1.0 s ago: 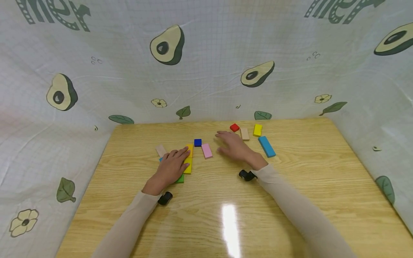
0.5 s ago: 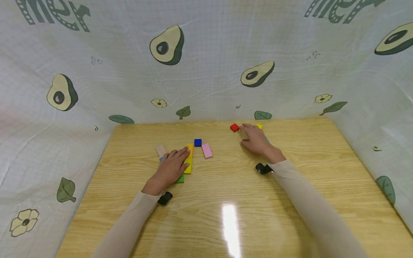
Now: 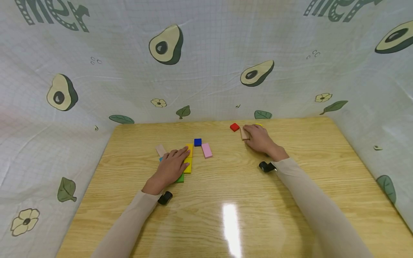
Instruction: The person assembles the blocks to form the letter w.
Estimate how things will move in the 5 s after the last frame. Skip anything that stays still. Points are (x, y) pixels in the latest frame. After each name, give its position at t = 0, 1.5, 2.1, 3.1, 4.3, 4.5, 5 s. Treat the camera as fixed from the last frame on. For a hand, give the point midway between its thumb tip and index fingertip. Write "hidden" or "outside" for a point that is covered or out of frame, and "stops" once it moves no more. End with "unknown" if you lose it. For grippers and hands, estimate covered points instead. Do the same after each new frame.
plain wooden block: (245, 133) (222, 159) (216, 167) (211, 165) stops
right hand: (247, 133) (222, 160) (216, 170) (210, 168) (235, 135) (235, 132) (233, 128)

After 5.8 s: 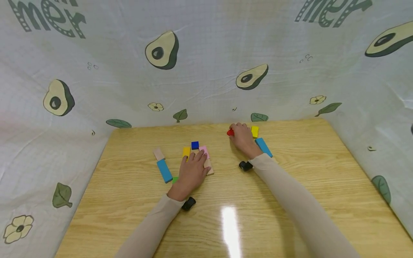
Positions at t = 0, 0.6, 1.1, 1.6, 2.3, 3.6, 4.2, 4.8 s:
small red square block: (231, 133) (229, 141) (227, 150) (225, 159) (220, 172) (219, 176) stops
right hand: (231, 133) (230, 141) (228, 151) (227, 161) (222, 174) (257, 157) (265, 156) (263, 150)

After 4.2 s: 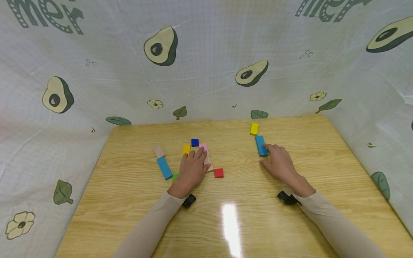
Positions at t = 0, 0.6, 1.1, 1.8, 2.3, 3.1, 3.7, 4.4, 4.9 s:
long light blue block: (261, 145) (260, 146) (259, 147) (235, 156) (229, 157) stops
right hand: (265, 153) (262, 147) (261, 148) (235, 158) (229, 159) (227, 161) (250, 138) (259, 130) (256, 130)

